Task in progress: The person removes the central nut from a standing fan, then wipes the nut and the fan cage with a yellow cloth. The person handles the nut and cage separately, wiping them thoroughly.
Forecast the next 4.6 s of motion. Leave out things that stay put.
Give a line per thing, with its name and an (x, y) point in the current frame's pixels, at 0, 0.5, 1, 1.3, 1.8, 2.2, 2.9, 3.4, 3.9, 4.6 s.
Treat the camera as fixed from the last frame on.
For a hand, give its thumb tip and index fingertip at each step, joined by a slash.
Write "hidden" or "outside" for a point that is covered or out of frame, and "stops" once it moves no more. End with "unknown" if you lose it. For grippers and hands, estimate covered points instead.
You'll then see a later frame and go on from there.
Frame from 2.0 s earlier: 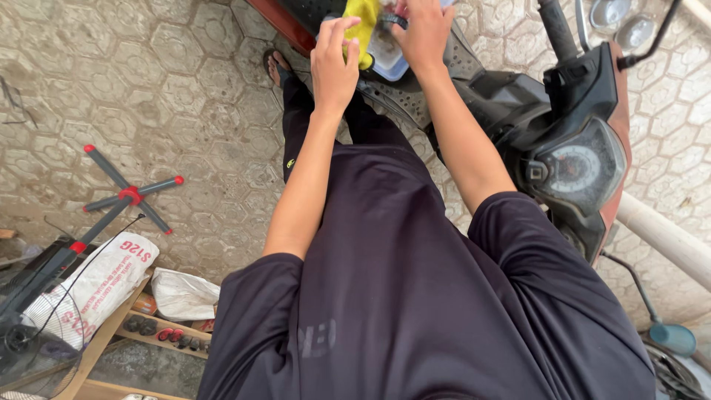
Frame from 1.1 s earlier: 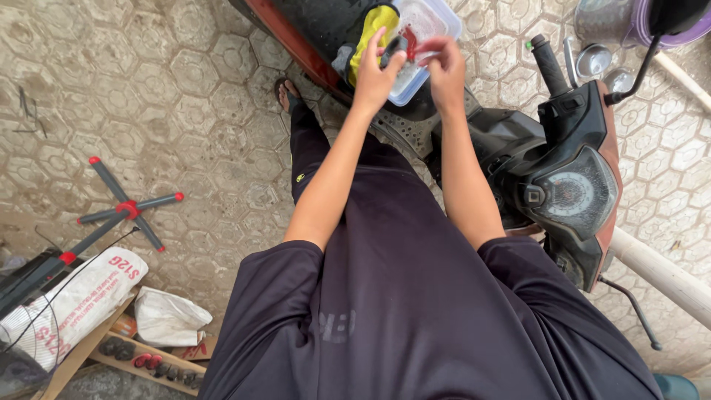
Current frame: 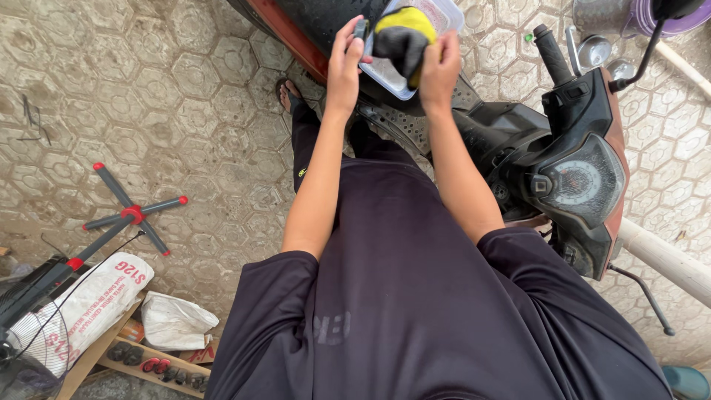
dark gray plastic ring nut: (361, 29) (372, 34) (366, 22) (384, 13) (409, 13) (412, 0) (418, 49) (414, 36) (372, 37) (169, 179)
yellow and gray cloth: (404, 40) (402, 33) (399, 46) (411, 50) (422, 59) (436, 76) (460, 57) (455, 46) (402, 60) (141, 230)
left hand: (357, 44)/(359, 19) (369, 44)/(368, 23) (360, 35)/(364, 14) (371, 14)/(383, 3) outside/(416, 7) outside (420, 59)/(425, 36) (414, 57)/(415, 9) (390, 73)/(349, 3) (151, 192)/(170, 154)
right hand: (429, 44)/(432, 47) (391, 57)/(398, 47) (404, 48)/(411, 46) (444, 40)/(434, 45) (441, 53)/(429, 61) (453, 64)/(439, 75) (469, 47)/(473, 55) (452, 43)/(455, 33) (404, 61)/(389, 12) (142, 175)/(153, 168)

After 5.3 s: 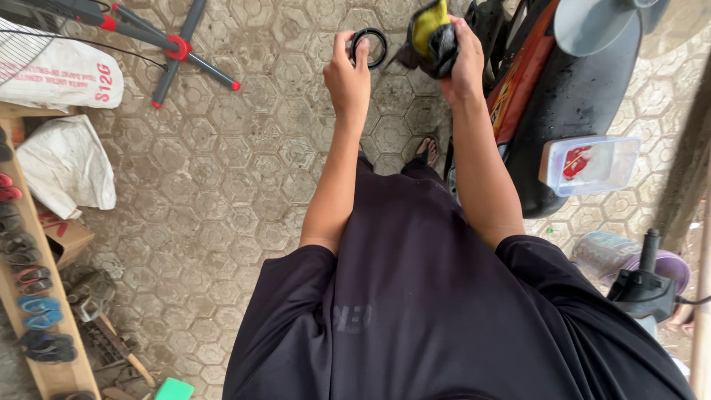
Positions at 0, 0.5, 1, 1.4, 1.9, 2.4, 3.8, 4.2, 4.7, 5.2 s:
dark gray plastic ring nut: (368, 49) (417, 36) (471, 22) (430, 27) (450, 38) hidden (433, 38) stops
yellow and gray cloth: (429, 39) (445, 26) (484, 25) (470, 49) (461, 36) (469, 40) (450, 53) (454, 27) (445, 51) (453, 47)
left hand: (368, 39)/(363, 37) (431, 34)/(424, 23) (464, 39)/(452, 28) (419, 20)/(414, 18) (450, 40)/(451, 32) (409, 34)/(403, 29) (433, 42)/(427, 35) (446, 37)/(434, 32) (440, 35)/(434, 33) (438, 41)/(432, 30)
right hand: (461, 26)/(442, 19) (440, 32)/(451, 8) (481, 18)/(484, 15) (490, 29)/(483, 28) (481, 51)/(474, 32) (505, 13)/(496, 11) (450, 54)/(450, 52) (468, 20)/(463, 26) (453, 38)/(451, 46) (457, 48)/(451, 44)

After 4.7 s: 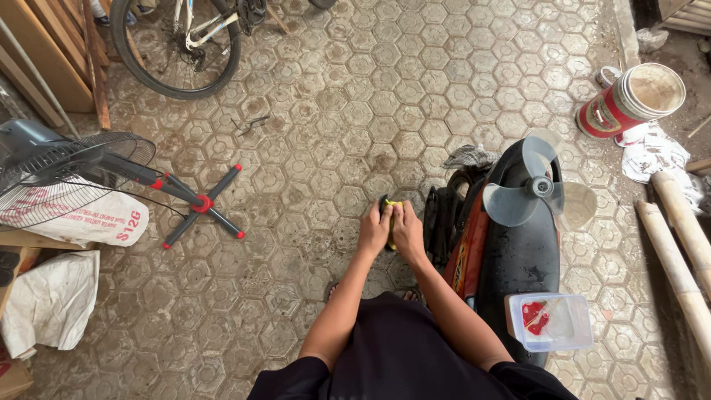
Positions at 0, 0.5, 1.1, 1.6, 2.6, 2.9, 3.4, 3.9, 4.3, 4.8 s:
dark gray plastic ring nut: (383, 204) (384, 205) (395, 213) (396, 214) (397, 216) (396, 216) (384, 224) (394, 228) (379, 220) (379, 211)
yellow and gray cloth: (391, 213) (396, 211) (401, 232) (415, 218) (412, 222) (408, 234) (397, 238) (411, 225) (390, 218) (387, 208)
left hand: (387, 204)/(385, 202) (387, 207)/(384, 201) (399, 212)/(397, 204) (404, 212)/(403, 207) (404, 211)/(398, 216) (406, 213)/(399, 215) (393, 229)/(396, 227) (392, 234)/(394, 230) (395, 236)/(383, 204) (377, 221)/(384, 194)
right hand: (395, 206)/(396, 211) (398, 212)/(395, 209) (410, 222)/(409, 226) (430, 215)/(422, 212) (427, 211)/(422, 212) (425, 217)/(420, 219) (415, 221)/(405, 229) (426, 216)/(420, 215) (395, 215)/(392, 207) (388, 206)/(390, 205)

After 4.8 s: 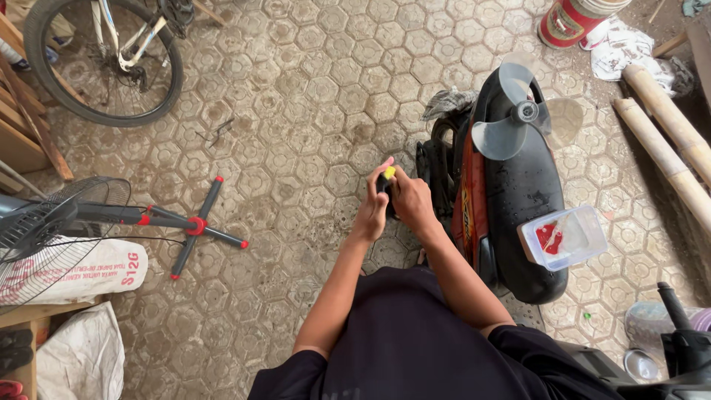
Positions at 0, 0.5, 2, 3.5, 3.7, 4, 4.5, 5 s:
dark gray plastic ring nut: (383, 184) (375, 201) (397, 196) (412, 190) (398, 187) (386, 188) (391, 200) (383, 190)
yellow and gray cloth: (389, 179) (380, 203) (411, 192) (422, 182) (426, 167) (397, 190) stops
left hand: (385, 195)/(383, 166) (367, 182)/(373, 175) (406, 201)/(398, 182) (412, 191)/(407, 198) (397, 186)/(393, 189) (387, 192)/(381, 182) (390, 191)/(386, 184) (380, 189)/(380, 185)
right hand: (390, 177)/(390, 176) (383, 191)/(379, 186) (414, 168)/(414, 164) (428, 172)/(427, 171) (429, 173)/(425, 159) (403, 209)/(391, 179) (401, 201)/(398, 188) (400, 187)/(393, 176)

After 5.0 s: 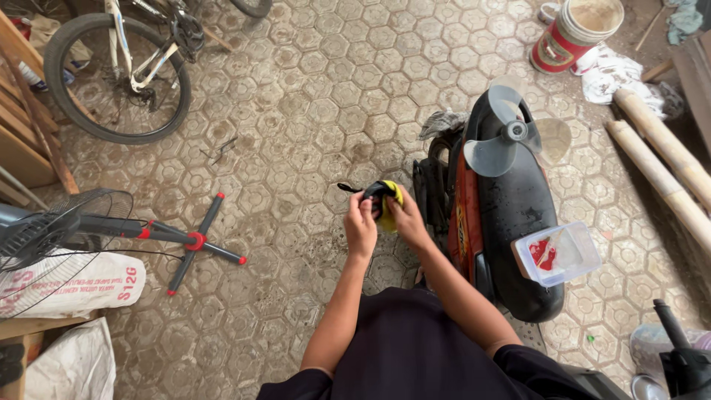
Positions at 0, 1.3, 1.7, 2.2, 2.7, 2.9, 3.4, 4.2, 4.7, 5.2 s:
dark gray plastic ring nut: (373, 200) (395, 207) (391, 199) (401, 208) (402, 203) (402, 203) (397, 202) (402, 202) (402, 191) (414, 204)
yellow and gray cloth: (388, 203) (408, 210) (405, 207) (414, 203) (417, 203) (418, 200) (426, 205) (417, 210) (422, 208) (423, 200)
left hand: (370, 198)/(371, 196) (393, 198)/(388, 199) (389, 194)/(387, 194) (397, 215)/(398, 205) (405, 203)/(402, 199) (405, 202)/(402, 201) (395, 196)/(393, 194) (403, 198)/(402, 197) (397, 188)/(394, 189) (414, 194)/(410, 195)
right hand: (390, 198)/(384, 187) (405, 202)/(397, 193) (410, 185)/(401, 185) (429, 176)/(418, 191) (412, 183)/(412, 188) (411, 186)/(412, 191) (438, 181)/(424, 176) (414, 199)/(409, 193) (425, 190)/(414, 187) (418, 192)/(419, 195)

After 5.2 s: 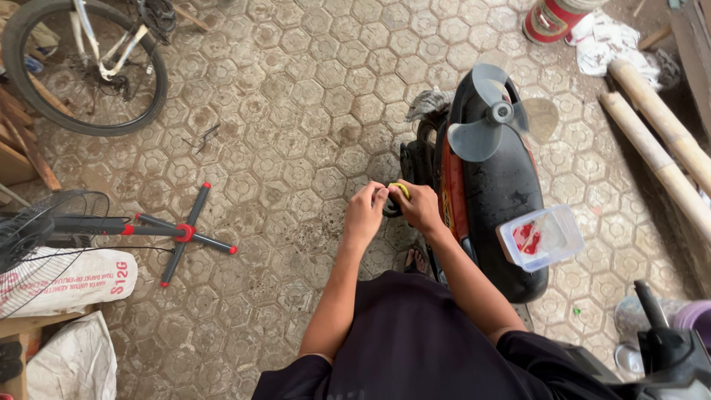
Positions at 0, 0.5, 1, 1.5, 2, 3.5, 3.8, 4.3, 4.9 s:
dark gray plastic ring nut: (388, 200) (380, 195) (397, 201) (387, 189) (390, 205) (388, 193) (384, 191) (384, 186) (408, 189)
yellow and gray cloth: (398, 194) (394, 206) (413, 197) (421, 188) (397, 201) (399, 196) (398, 196) (403, 211) (422, 214)
left hand: (387, 191)/(384, 191) (369, 185)/(373, 190) (391, 194)/(394, 191) (374, 185)/(383, 193) (387, 195)/(387, 202) (387, 200)/(384, 192) (381, 189)/(385, 177) (380, 186)/(385, 171) (402, 185)/(408, 174)
right hand: (393, 187)/(394, 189) (391, 197)/(386, 177) (407, 178)/(405, 184) (449, 172)/(417, 165) (397, 197)/(396, 187) (406, 182)/(405, 192) (405, 182)/(404, 191) (399, 187)/(405, 176) (426, 211)/(424, 205)

